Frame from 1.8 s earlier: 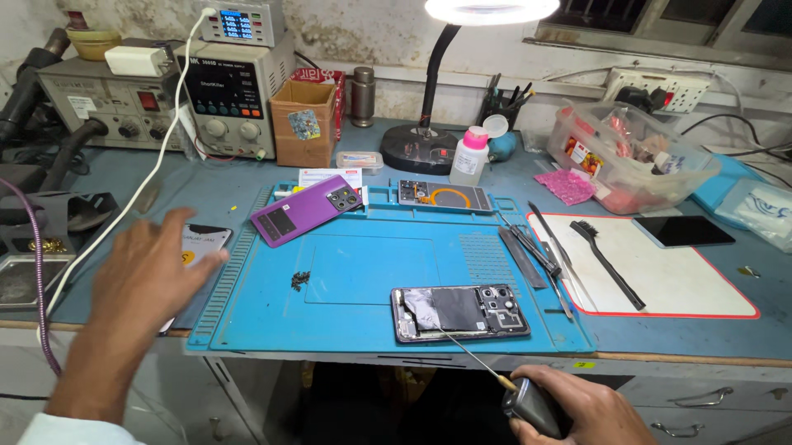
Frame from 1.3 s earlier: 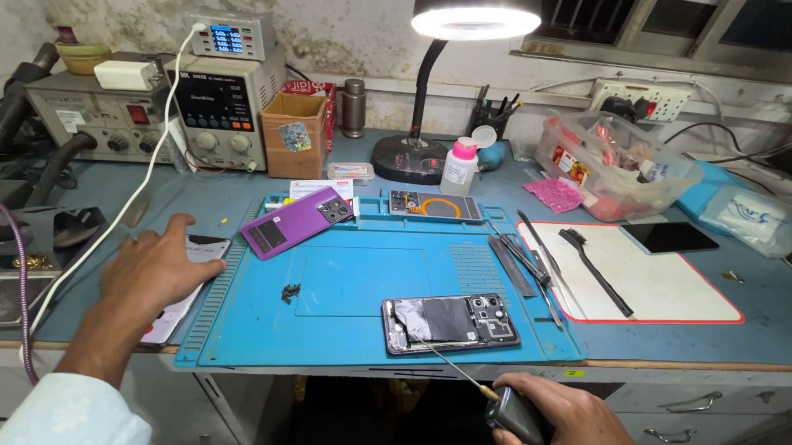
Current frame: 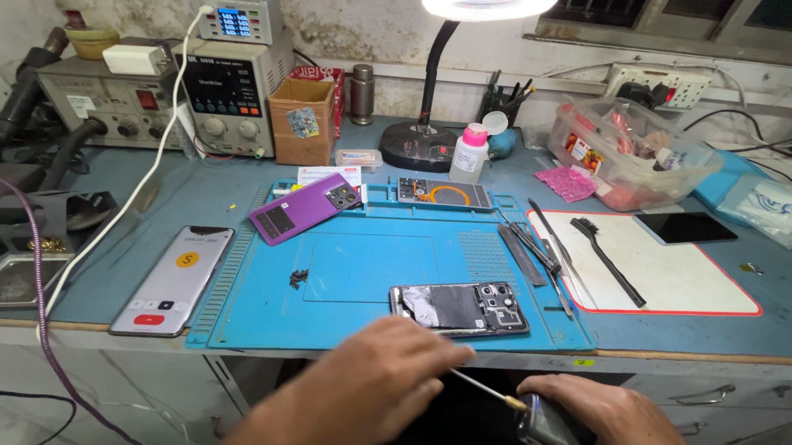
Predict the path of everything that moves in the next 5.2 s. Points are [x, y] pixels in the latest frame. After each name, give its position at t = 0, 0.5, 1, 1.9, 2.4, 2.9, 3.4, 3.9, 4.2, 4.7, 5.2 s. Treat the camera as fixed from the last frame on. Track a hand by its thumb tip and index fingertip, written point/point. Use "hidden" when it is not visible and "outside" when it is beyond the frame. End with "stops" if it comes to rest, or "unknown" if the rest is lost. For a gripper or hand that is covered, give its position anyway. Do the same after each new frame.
dark grey rotary tool with thin metal rod: [540, 420] [538, 433] [518, 423] [531, 425] [579, 417] [557, 410] [550, 415] [616, 419] [632, 405] [642, 390] [628, 366]
left hand: [421, 393]/[450, 352] [413, 413]/[451, 381] [402, 407]/[446, 376] [404, 395]/[454, 360] [324, 290]/[343, 263] [420, 359]/[438, 346] [378, 344]/[375, 333] [321, 289]/[315, 282] [312, 280]/[310, 278] [429, 358]/[424, 283] [426, 352]/[422, 282]
right hand: [546, 434]/[527, 383] [546, 438]/[520, 402] [539, 429]/[517, 407] [543, 434]/[521, 411] [581, 426]/[557, 398] [566, 417]/[537, 383] [558, 421]/[538, 402] [619, 436]/[602, 389] [623, 430]/[616, 377] [639, 416]/[627, 366] [630, 394]/[601, 341]

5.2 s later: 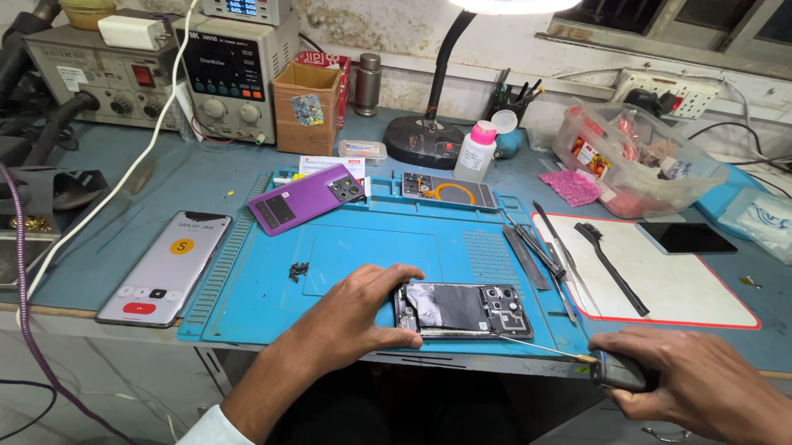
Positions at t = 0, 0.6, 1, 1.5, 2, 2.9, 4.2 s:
dark grey rotary tool with thin metal rod: [618, 370] [617, 370] [619, 370] [612, 374] [615, 372] [615, 376] [581, 367]
right hand: [619, 398]/[592, 344] [617, 399]/[595, 342] [622, 399]/[600, 342] [615, 400]/[592, 346] [616, 401]/[591, 344] [608, 402]/[591, 346] [578, 396]/[563, 342]

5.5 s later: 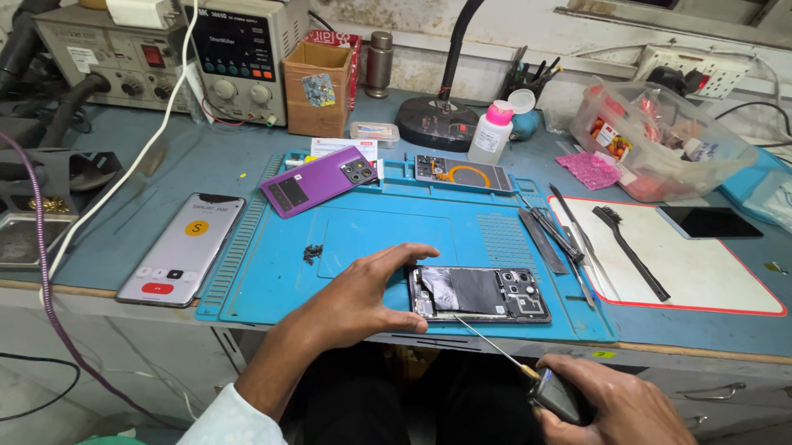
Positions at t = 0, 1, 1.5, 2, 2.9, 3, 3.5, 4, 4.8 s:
dark grey rotary tool with thin metal rod: [554, 394] [528, 402] [567, 390] [558, 383] [548, 386] [548, 386] [545, 385] [545, 385] [537, 392]
left hand: [427, 337]/[434, 255] [430, 333]/[432, 250] [429, 322]/[434, 252] [420, 321]/[433, 249] [423, 322]/[434, 248] [422, 321]/[434, 248] [427, 332]/[445, 263] [417, 346]/[462, 306] [409, 335]/[464, 287]
right hand: [544, 416]/[547, 361] [520, 424]/[521, 369] [555, 413]/[558, 359] [556, 410]/[552, 354] [543, 409]/[540, 354] [541, 410]/[539, 352] [541, 412]/[535, 352] [550, 414]/[526, 349] [541, 423]/[521, 355]

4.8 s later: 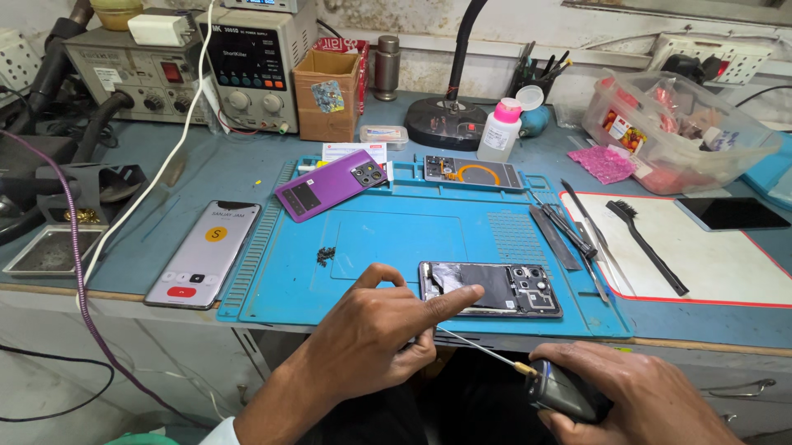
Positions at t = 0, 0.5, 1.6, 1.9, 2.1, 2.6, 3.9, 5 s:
dark grey rotary tool with thin metal rod: [558, 391] [559, 399] [568, 389] [568, 378] [566, 375] [562, 351] [566, 365] [553, 369]
left hand: [425, 334]/[479, 286] [426, 329]/[467, 278] [362, 258]/[373, 223] [357, 248]/[353, 246] [359, 245]/[342, 248] [350, 241]/[356, 236] [435, 325]/[435, 264] [436, 322]/[434, 266]
right hand: [563, 422]/[541, 354] [552, 432]/[533, 366] [563, 415]/[552, 354] [560, 405]/[554, 351] [554, 397]/[547, 343] [552, 378]/[553, 329] [564, 393]/[550, 343] [547, 394]/[539, 343]

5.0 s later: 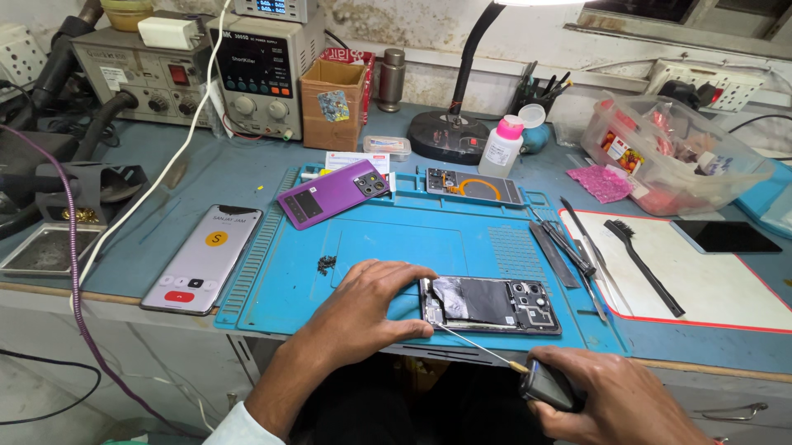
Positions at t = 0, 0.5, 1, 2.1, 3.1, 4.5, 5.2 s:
dark grey rotary tool with thin metal rod: [546, 384] [544, 386] [544, 384] [544, 386] [539, 378] [563, 375] [565, 392]
left hand: [431, 333]/[430, 277] [430, 333]/[429, 273] [430, 332]/[429, 270] [430, 332]/[429, 272] [425, 321]/[450, 275] [374, 268]/[384, 255] [462, 336]/[455, 329]
right hand: [539, 409]/[532, 357] [538, 413]/[530, 364] [542, 409]/[532, 354] [542, 412]/[530, 358] [537, 408]/[526, 350] [555, 399]/[550, 350] [560, 417]/[551, 361]

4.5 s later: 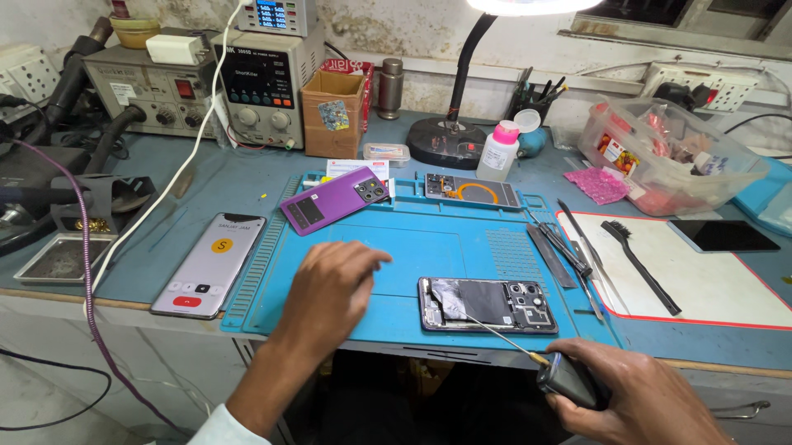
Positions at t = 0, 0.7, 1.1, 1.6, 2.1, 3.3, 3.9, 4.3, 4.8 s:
dark grey rotary tool with thin metal rod: [568, 378] [570, 395] [637, 363] [665, 350] [631, 334] [628, 339] [558, 337] [547, 340] [569, 348]
left hand: [377, 274]/[387, 261] [465, 340]/[458, 333] [441, 331]/[429, 265] [444, 347]/[448, 273] [445, 347]/[451, 272] [446, 348]/[449, 257] [449, 349]/[452, 256] [447, 350]/[450, 254] [446, 347]/[447, 250]
right hand: [560, 402]/[554, 353] [566, 421]/[555, 364] [620, 389]/[626, 342] [640, 369]/[648, 329] [620, 354]/[621, 314] [613, 361]/[614, 315] [547, 362]/[549, 312] [538, 365]/[540, 317] [557, 373]/[559, 330]

